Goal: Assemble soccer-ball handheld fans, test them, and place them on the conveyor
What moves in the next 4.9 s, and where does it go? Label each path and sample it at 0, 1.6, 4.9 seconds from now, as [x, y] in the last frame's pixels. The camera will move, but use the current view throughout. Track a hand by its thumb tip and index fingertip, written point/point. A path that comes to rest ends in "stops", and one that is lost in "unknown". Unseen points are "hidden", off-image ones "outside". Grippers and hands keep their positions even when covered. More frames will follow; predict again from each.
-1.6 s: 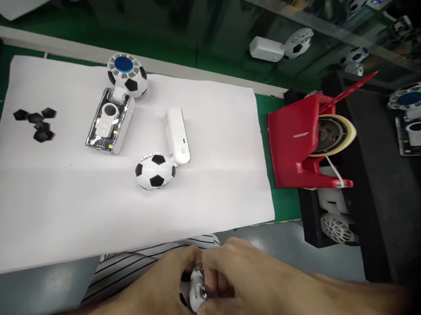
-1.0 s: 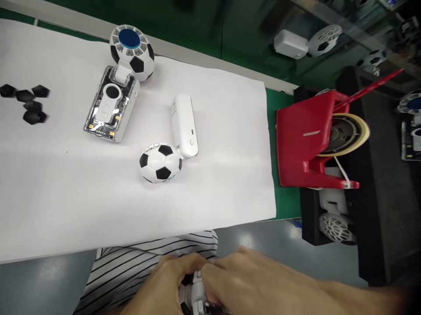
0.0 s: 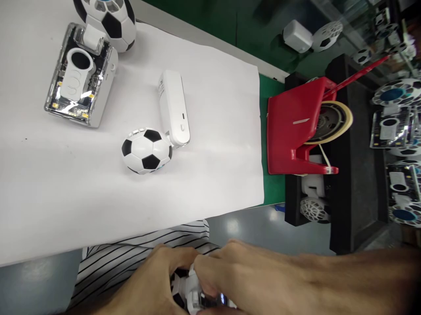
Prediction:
soccer-ball handheld fan: [196, 291] [216, 271] [239, 88]
left hand: outside/[209, 294] [212, 287]/[207, 237] unknown

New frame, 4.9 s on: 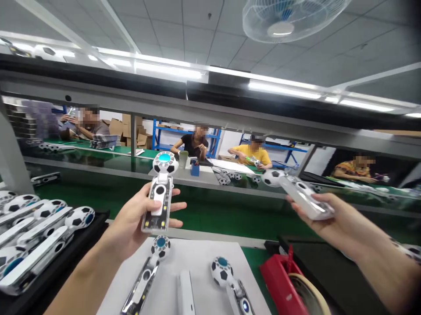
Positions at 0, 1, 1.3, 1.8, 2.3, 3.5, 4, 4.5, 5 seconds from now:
soccer-ball handheld fan: [160, 194] [185, 208] [183, 205] [183, 207] [182, 205] [116, 188] [133, 199] [139, 202] [153, 208]
soccer-ball handheld fan: [297, 194] [214, 216] [211, 215] [213, 215] [213, 215] [215, 202] [223, 212] stops
left hand: [165, 200]/[166, 182] [187, 217]/[184, 202] [188, 217]/[184, 201] [188, 216]/[187, 200] [186, 213]/[185, 200] [136, 185]/[130, 188] [157, 195]/[152, 196] [158, 196]/[153, 201] [170, 200]/[163, 208]
right hand: [307, 200]/[298, 193] [211, 223]/[205, 207] [207, 222]/[202, 206] [208, 215]/[205, 205] [208, 216]/[203, 207] [202, 195]/[202, 196] [166, 219]/[168, 206] [147, 230]/[144, 223] [155, 240]/[154, 234]

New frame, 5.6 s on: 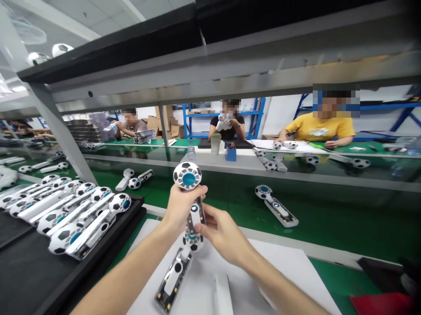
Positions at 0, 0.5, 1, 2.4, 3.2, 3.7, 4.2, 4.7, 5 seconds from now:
soccer-ball handheld fan: [192, 197] [200, 194] [287, 210] stops
soccer-ball handheld fan: [140, 179] [140, 179] [154, 180] [260, 186] [250, 188] [243, 190] [245, 193] [249, 190] [299, 205]
soccer-ball handheld fan: [125, 179] [125, 179] [125, 179] [177, 162] [191, 162] [205, 185] [206, 191] [201, 190] [167, 189]
left hand: [206, 184]/[202, 187] [200, 180]/[195, 178] [171, 169]/[168, 168] [186, 154]/[186, 156] [201, 208]/[211, 159] [211, 215]/[213, 191] [215, 206]/[218, 195] [211, 205]/[215, 191] [187, 179]/[181, 184]
right hand: [196, 223]/[187, 210] [235, 207]/[231, 200] [239, 197]/[235, 196] [258, 187]/[254, 177] unknown

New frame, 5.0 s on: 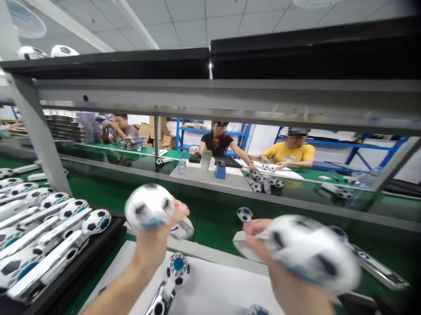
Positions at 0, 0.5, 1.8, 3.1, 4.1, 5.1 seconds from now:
soccer-ball handheld fan: [258, 311] [258, 311] outside hidden hidden hidden
soccer-ball handheld fan: [296, 249] [303, 241] [273, 303] stops
soccer-ball handheld fan: [158, 214] [169, 221] [189, 274] stops
left hand: [181, 207]/[174, 211] [176, 204]/[174, 205] [215, 231]/[215, 211] unknown
right hand: [254, 233]/[249, 225] [247, 213]/[252, 207] outside unknown

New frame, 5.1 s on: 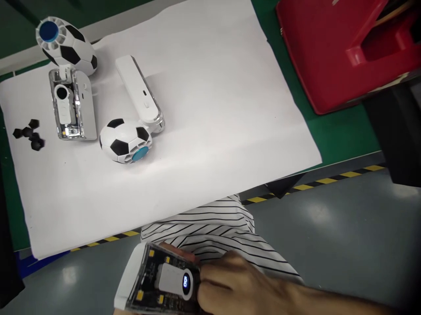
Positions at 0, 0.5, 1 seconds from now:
soccer-ball handheld fan: [164, 282] [163, 281] [149, 282]
right hand: outside/[189, 307] [181, 309]/[179, 234] [245, 238]/[215, 228]

